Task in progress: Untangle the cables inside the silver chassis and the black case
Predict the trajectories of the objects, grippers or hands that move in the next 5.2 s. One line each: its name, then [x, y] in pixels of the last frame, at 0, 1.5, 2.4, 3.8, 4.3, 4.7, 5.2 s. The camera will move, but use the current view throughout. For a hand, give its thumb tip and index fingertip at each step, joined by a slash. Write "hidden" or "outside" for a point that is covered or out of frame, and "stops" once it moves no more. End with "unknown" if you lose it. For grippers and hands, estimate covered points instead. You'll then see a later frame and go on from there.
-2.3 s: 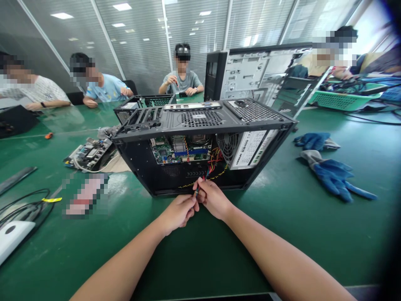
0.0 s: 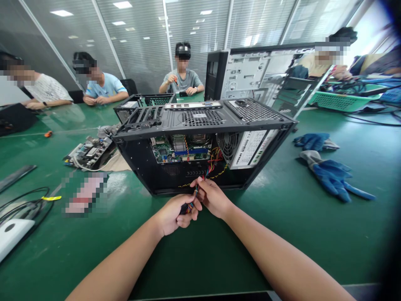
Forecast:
left hand: [194, 197]/[199, 208] [194, 198]/[193, 205] [191, 200]/[192, 205] [195, 204]/[206, 203] [202, 213]/[195, 208] [201, 212]/[198, 205] [195, 190]/[197, 205]

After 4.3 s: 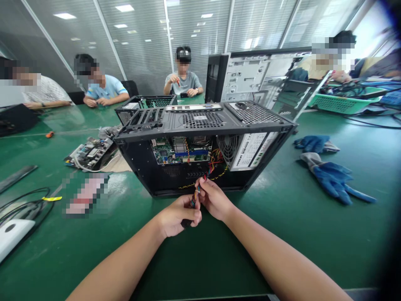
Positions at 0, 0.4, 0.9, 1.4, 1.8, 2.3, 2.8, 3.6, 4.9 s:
left hand: [202, 215]/[196, 209] [202, 214]/[198, 207] [195, 191]/[197, 207] [200, 195]/[196, 209] [198, 198]/[193, 206] [199, 195]/[195, 208] [199, 197]/[193, 209] [194, 195]/[188, 205] [196, 195]/[190, 205]

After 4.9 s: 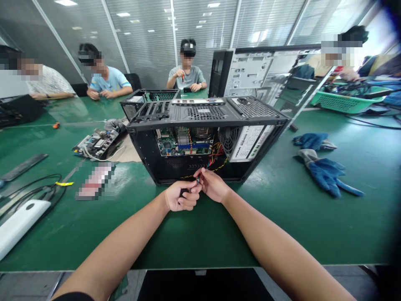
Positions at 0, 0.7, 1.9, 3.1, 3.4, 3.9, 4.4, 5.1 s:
left hand: [198, 183]/[191, 191] [197, 182]/[192, 190] [199, 185]/[195, 193] [196, 185]/[194, 190] [200, 181]/[195, 192] [199, 185]/[196, 194] [202, 184]/[202, 193] [204, 185]/[200, 193]

